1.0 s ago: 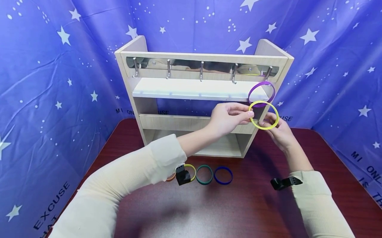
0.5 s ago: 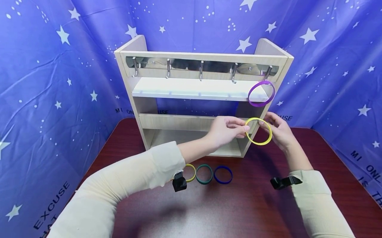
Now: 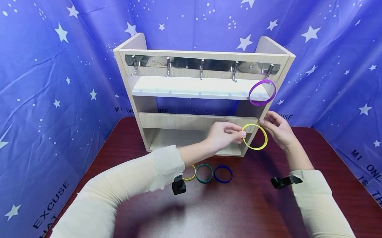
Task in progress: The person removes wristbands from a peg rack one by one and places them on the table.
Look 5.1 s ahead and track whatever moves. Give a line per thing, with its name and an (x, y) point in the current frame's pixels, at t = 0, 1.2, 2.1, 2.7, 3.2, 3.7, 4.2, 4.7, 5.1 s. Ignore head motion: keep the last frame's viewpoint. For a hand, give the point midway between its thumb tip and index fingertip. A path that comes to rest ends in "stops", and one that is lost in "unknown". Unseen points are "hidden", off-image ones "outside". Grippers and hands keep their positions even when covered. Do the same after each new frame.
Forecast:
yellow wristband: (254, 137) (247, 153) (248, 174) (248, 175) (246, 176) stops
left hand: (249, 133) (243, 150) (246, 172) (246, 175) (244, 176) (241, 171) (234, 161) (239, 150) (244, 133)

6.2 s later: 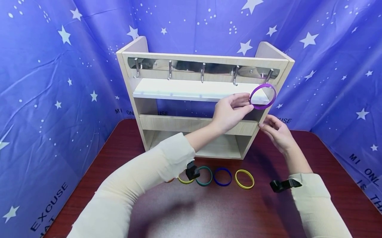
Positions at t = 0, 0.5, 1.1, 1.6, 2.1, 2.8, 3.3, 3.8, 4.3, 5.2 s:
purple wristband: (263, 97) (268, 98) (267, 98) (268, 96) (266, 95) (264, 97) (263, 96) (270, 94) (263, 107) (248, 126)
left hand: (256, 100) (262, 101) (266, 100) (265, 92) (263, 91) (260, 93) (258, 92) (263, 90) (258, 101) (244, 122)

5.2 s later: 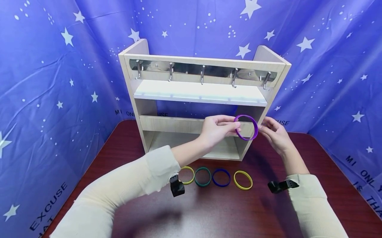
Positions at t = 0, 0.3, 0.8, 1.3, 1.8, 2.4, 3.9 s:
purple wristband: (246, 128) (241, 132) (236, 141) (235, 149) (236, 160) (239, 181) (241, 200)
left hand: (243, 123) (238, 126) (232, 136) (232, 145) (234, 156) (237, 176) (238, 193)

